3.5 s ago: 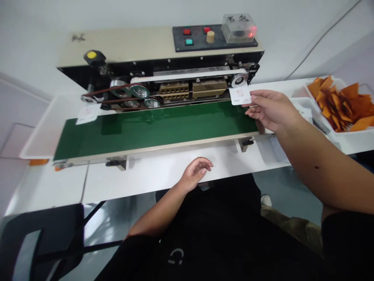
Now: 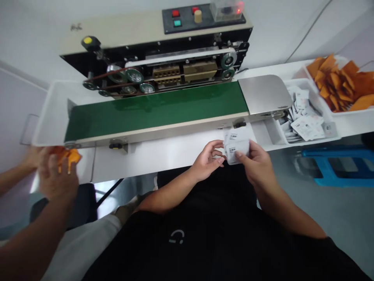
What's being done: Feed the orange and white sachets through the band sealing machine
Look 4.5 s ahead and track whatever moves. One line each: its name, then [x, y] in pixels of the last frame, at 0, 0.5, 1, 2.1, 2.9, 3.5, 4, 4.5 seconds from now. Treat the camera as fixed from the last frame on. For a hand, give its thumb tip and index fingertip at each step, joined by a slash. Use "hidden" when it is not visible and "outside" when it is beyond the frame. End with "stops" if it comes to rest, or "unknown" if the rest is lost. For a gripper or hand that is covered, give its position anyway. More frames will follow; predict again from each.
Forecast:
bunch of white sachets: [237, 145] [221, 147] [207, 143] [202, 144] [216, 151] [216, 149] [211, 145] [206, 147]
white sachet: hidden hidden [230, 148] [228, 76] [188, 85] stops
white sachet: hidden hidden hidden hidden hidden [221, 153] [221, 153] [243, 145]
left hand: [223, 160]/[223, 143] [217, 147]/[218, 143] [204, 140]/[206, 140] [197, 142]/[201, 139] [218, 152]/[216, 147] [212, 147]/[214, 144] [211, 146]/[212, 146] [202, 144]/[204, 144]
right hand: [235, 151]/[236, 141] [222, 153]/[221, 147] [229, 149]/[236, 155] [237, 77]/[236, 77] [218, 155]/[220, 145] [224, 150]/[227, 144] [227, 147]/[230, 149] [242, 139]/[239, 138]

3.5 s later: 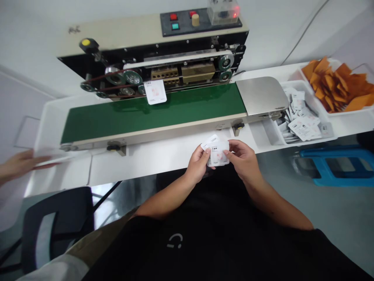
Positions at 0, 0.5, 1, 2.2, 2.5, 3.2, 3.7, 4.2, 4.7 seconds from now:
bunch of white sachets: [214, 150] [209, 145] [205, 148] [199, 146] [201, 148] [215, 154] [215, 154] [215, 154] [206, 150]
white sachet: [220, 154] [219, 154] [241, 145] [220, 77] [207, 81] stops
left hand: [210, 148]/[213, 145] [209, 146]/[210, 147] [201, 145]/[202, 145] [194, 143]/[196, 145] [197, 145]/[199, 146] [216, 155]/[211, 152] [215, 152]/[210, 150] [213, 151]/[211, 151] [212, 147]/[209, 145]
right hand: [223, 151]/[225, 145] [225, 148]/[228, 149] [240, 139]/[238, 138] [232, 81]/[236, 80] [236, 117]/[238, 112] [220, 157]/[220, 156] [221, 157]/[221, 155] [224, 154]/[218, 148] [220, 146]/[220, 138]

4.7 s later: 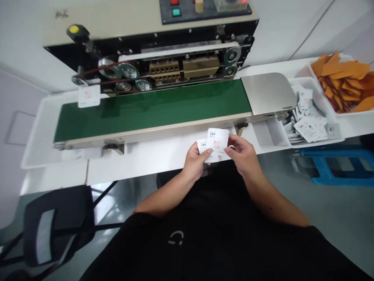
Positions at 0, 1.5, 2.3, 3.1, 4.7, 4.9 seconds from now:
white sachet: [218, 140] [217, 75] [217, 75] [217, 75] hidden hidden
white sachet: hidden [199, 147] [211, 148] [263, 88] [193, 78] [193, 78]
left hand: [214, 148]/[210, 145] [202, 145]/[200, 144] [214, 153]/[213, 144] [214, 162]/[213, 150] [216, 163]/[218, 155] [218, 165]/[221, 158]
right hand: [222, 147]/[223, 138] [242, 103]/[243, 94] [224, 159]/[225, 150] [257, 95]/[260, 101] [290, 121]/[304, 103] [285, 118]/[293, 107]

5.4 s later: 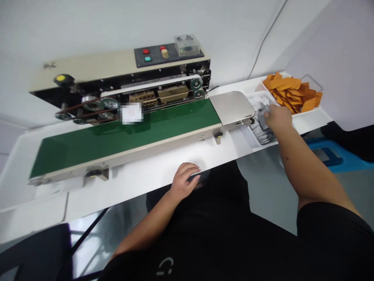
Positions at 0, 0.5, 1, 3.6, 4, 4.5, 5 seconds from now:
bunch of white sachets: [264, 116] [274, 109] [286, 99] [186, 161] [191, 156] [189, 161] [185, 161]
left hand: [198, 175]/[201, 172] [199, 174]/[202, 171] [203, 169]/[205, 167] [186, 163]/[184, 153] [187, 161]/[186, 149] [190, 161]/[188, 151] [184, 159]/[185, 154]

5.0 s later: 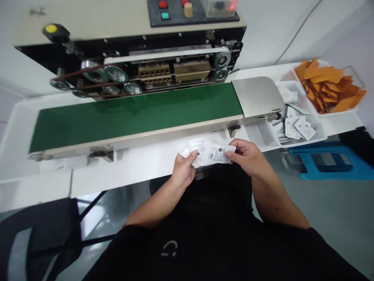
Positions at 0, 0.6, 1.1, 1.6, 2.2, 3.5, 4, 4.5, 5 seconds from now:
white sachet: [223, 154] [247, 80] [233, 76] [216, 79] [216, 79] [216, 79] [216, 79] [216, 79] hidden
white sachet: hidden hidden hidden hidden [208, 147] [246, 110] [237, 76] [223, 76] [198, 83]
right hand: [223, 152]/[229, 154] [247, 89]/[254, 88] [234, 84]/[243, 81] [235, 83]/[243, 77] [213, 152]/[215, 145] [239, 122]/[243, 116] [237, 82]/[243, 85] [232, 78]/[235, 82] [223, 143]/[224, 137]

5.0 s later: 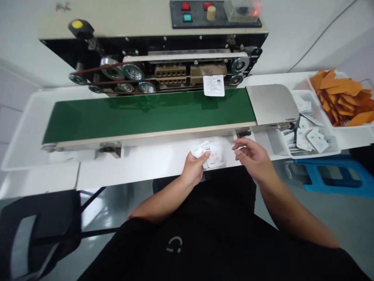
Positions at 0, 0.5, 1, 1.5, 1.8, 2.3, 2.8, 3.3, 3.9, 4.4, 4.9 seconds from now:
bunch of white sachets: [209, 155] [210, 156] [205, 154] [202, 151] [202, 151] [204, 152] [208, 156] [202, 153] [209, 158] [206, 153] [205, 152]
white sachet: hidden [222, 158] [256, 109] [251, 82] [239, 81] [212, 85] stops
white sachet: hidden hidden hidden hidden hidden hidden hidden [220, 147] [228, 163] [242, 139] [258, 87]
left hand: [211, 151]/[208, 147] [217, 154]/[213, 149] [209, 151]/[205, 149] [206, 149]/[202, 148] [206, 148]/[202, 148] [208, 149]/[205, 148] [216, 154]/[211, 150] [214, 154]/[209, 149] [220, 164]/[215, 156] [211, 152]/[208, 150] [210, 152]/[207, 151]
right hand: [234, 149]/[234, 143] [224, 160]/[227, 152] [258, 117]/[263, 109] [253, 87]/[260, 82] [249, 85]/[250, 81] [227, 151]/[227, 142] [216, 161]/[216, 158] [223, 153]/[229, 151] [229, 157]/[225, 153] [247, 139]/[250, 127] [257, 97]/[262, 94]

